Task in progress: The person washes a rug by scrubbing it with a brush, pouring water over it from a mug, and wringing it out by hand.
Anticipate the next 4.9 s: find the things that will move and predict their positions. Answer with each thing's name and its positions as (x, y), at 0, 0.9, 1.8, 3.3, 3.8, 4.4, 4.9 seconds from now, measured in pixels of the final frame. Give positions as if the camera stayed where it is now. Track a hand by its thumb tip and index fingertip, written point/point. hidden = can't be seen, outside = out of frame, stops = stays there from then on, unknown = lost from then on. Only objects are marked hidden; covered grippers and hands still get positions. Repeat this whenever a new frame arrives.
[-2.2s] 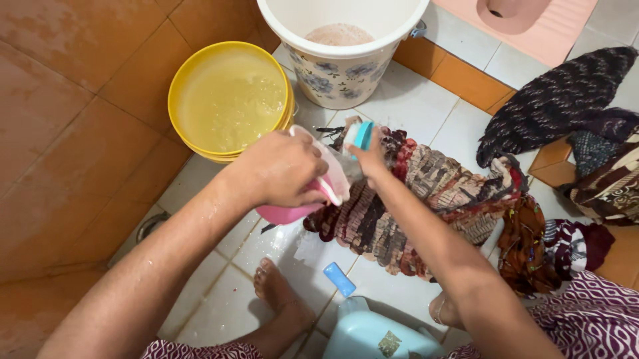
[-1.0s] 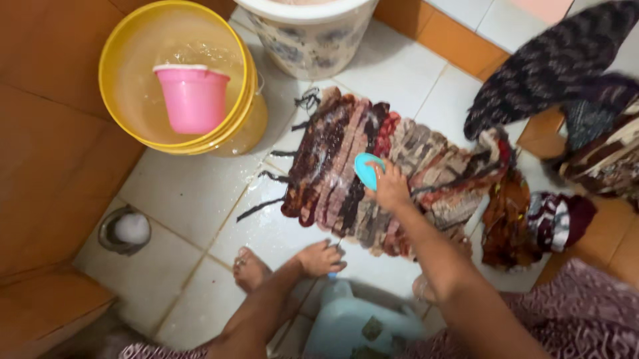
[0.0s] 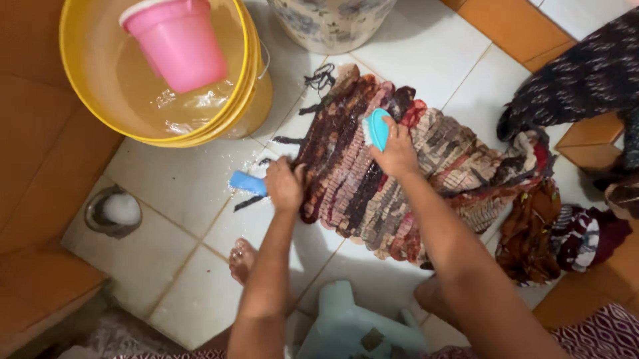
turquoise scrub brush: (377, 130) (377, 128) (297, 205) (306, 163) (338, 182) (379, 103) (339, 149)
left hand: (304, 163)/(288, 159) (306, 172)/(307, 151) (318, 214)/(272, 203) (330, 200)/(277, 196) (328, 201)/(277, 193) stops
right hand: (372, 148)/(388, 114) (372, 146)/(385, 113) (317, 212)/(294, 205) (310, 176)/(300, 167) (358, 156)/(337, 153) (384, 131)/(381, 111) (375, 135)/(359, 116)

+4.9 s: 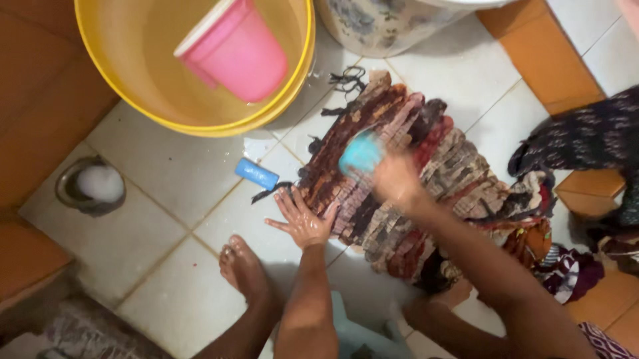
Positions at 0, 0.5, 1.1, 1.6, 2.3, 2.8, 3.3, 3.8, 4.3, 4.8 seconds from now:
striped woven rag rug: (411, 184) (414, 180) (413, 182) (413, 186) (415, 192) (410, 181) (416, 167) (405, 158) (411, 167) (430, 175)
turquoise scrub brush: (361, 155) (324, 198) (375, 84) (420, 166) (397, 171) (433, 141) (451, 149) (439, 142) (447, 178) (442, 171)
pink plastic mug: (235, 50) (235, 50) (235, 50) (235, 50) (235, 50) (235, 50) (235, 50) (235, 50) (235, 50) (247, 53)
left hand: (337, 205)/(292, 189) (335, 211)/(293, 190) (337, 201)/(293, 185) (335, 206)/(300, 178) (372, 237)/(334, 191) (371, 230)/(333, 181) (368, 208)/(344, 148) (376, 179)/(348, 146) (377, 207)/(373, 188) (264, 53)/(241, 60)
right hand: (401, 147)/(388, 125) (345, 173)/(332, 161) (389, 95)/(374, 80) (413, 185)/(419, 154) (408, 190)/(384, 181) (422, 160)/(430, 129) (447, 173)/(446, 138) (424, 165)/(442, 127) (431, 197)/(453, 164) (424, 192)/(446, 158)

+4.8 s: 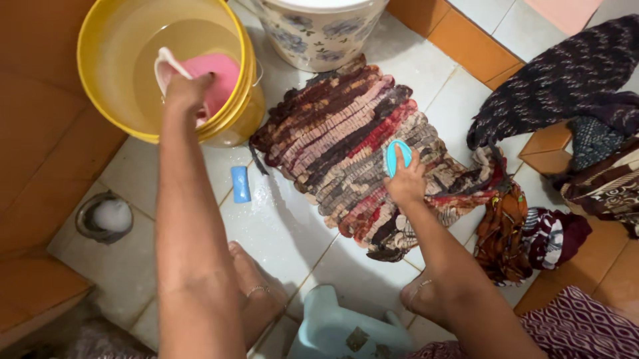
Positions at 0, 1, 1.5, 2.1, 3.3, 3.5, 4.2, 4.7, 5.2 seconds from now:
turquoise scrub brush: (397, 158) (356, 130) (367, 151) (377, 156) (378, 153) (378, 148) (345, 206) (365, 178) (422, 124)
pink plastic mug: (202, 82) (312, 165) (170, 154) (193, 88) stops
left hand: (214, 78)/(199, 88) (312, 193)/(309, 182) (223, 139)/(183, 102) (276, 159)/(278, 154) (357, 178)/(348, 156) (366, 218)/(357, 184) (357, 214)/(315, 184) (353, 215)/(312, 181) (353, 221)/(312, 185)
right hand: (386, 180)/(398, 145) (353, 156)/(363, 125) (365, 175)/(366, 143) (374, 176)/(376, 145) (370, 166)/(379, 143) (372, 160)/(377, 136) (375, 158)/(383, 138) (372, 200)/(360, 186) (401, 144)/(407, 123)

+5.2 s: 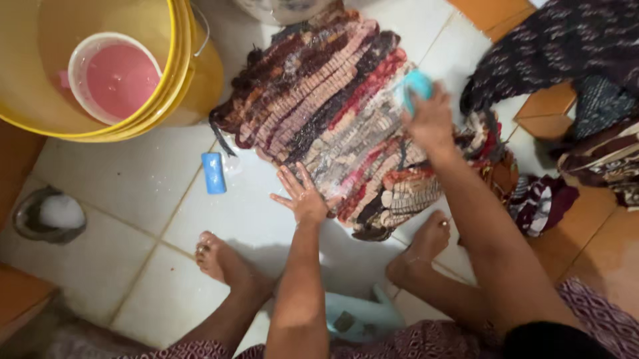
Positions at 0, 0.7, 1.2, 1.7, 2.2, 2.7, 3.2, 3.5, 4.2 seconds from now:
turquoise scrub brush: (414, 92) (335, 184) (408, 145) (427, 153) (389, 120) (360, 133) (396, 162) stops
blue soap bar: (213, 173) (213, 173) (213, 173) (213, 173) (213, 173) (213, 173) (220, 168) (234, 167) (224, 203)
left hand: (343, 201)/(296, 166) (343, 196)/(297, 159) (318, 164)/(293, 129) (383, 266)/(391, 241) (327, 158)/(299, 123) (332, 152)/(312, 120) (248, 173)/(217, 159) (231, 162)/(222, 167) (297, 154)/(301, 146)
right hand: (392, 116)/(398, 92) (347, 205)/(327, 196) (406, 162)/(426, 121) (423, 166)/(431, 132) (381, 142)/(410, 102) (358, 156)/(378, 111) (379, 179)/(420, 153) stops

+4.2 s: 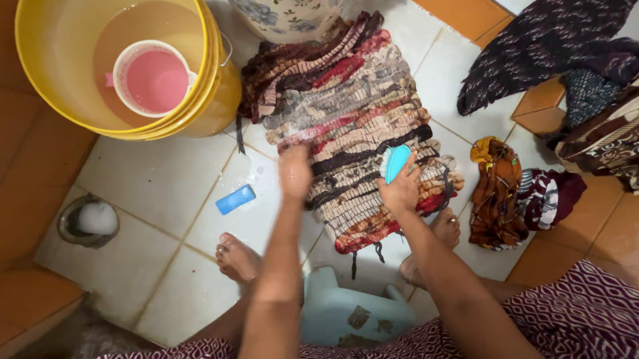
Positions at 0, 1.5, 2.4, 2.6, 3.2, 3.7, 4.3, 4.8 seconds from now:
turquoise scrub brush: (396, 164) (396, 165) (377, 156) (352, 175) (424, 116) (381, 92) (344, 197) (389, 179)
left hand: (303, 154)/(307, 147) (350, 189)/(286, 178) (346, 199)/(307, 168) (345, 208)/(294, 175) (339, 216)/(292, 173) (340, 218)/(296, 173) (340, 216)/(301, 174) (341, 221)/(298, 177)
right hand: (379, 180)/(418, 153) (380, 183)/(418, 153) (361, 178)/(387, 144) (368, 187)/(349, 168) (413, 140)/(423, 108) (367, 116)/(376, 94) (372, 168)/(367, 155) (392, 199)/(385, 175)

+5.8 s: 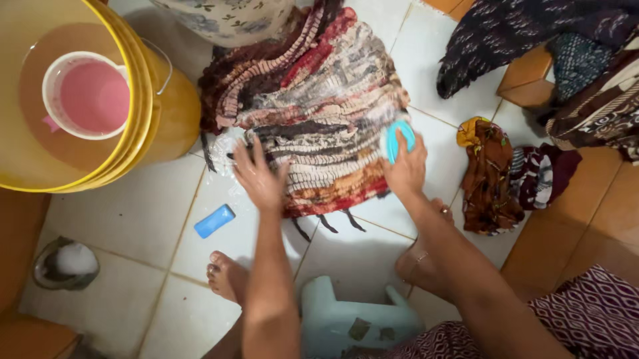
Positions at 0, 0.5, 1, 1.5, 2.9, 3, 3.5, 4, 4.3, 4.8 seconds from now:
striped woven rag rug: (312, 112) (307, 104) (309, 108) (307, 104) (314, 138) (318, 153) (300, 216) outside outside (354, 316)
turquoise scrub brush: (398, 141) (353, 174) (402, 133) (407, 128) (509, 221) stops
left hand: (292, 163)/(258, 136) (336, 203)/(290, 176) (339, 216)/(292, 176) (338, 217)/(290, 175) (357, 213)/(359, 195) (379, 233)/(382, 216) (411, 325)/(405, 300) unknown
right hand: (382, 162)/(399, 130) (362, 176)/(356, 167) (403, 146)/(408, 121) (398, 142)/(401, 118) (381, 200)/(416, 165) (382, 199)/(425, 165) (385, 221)/(444, 186) (586, 319)/(626, 265) outside (483, 296)/(391, 153)

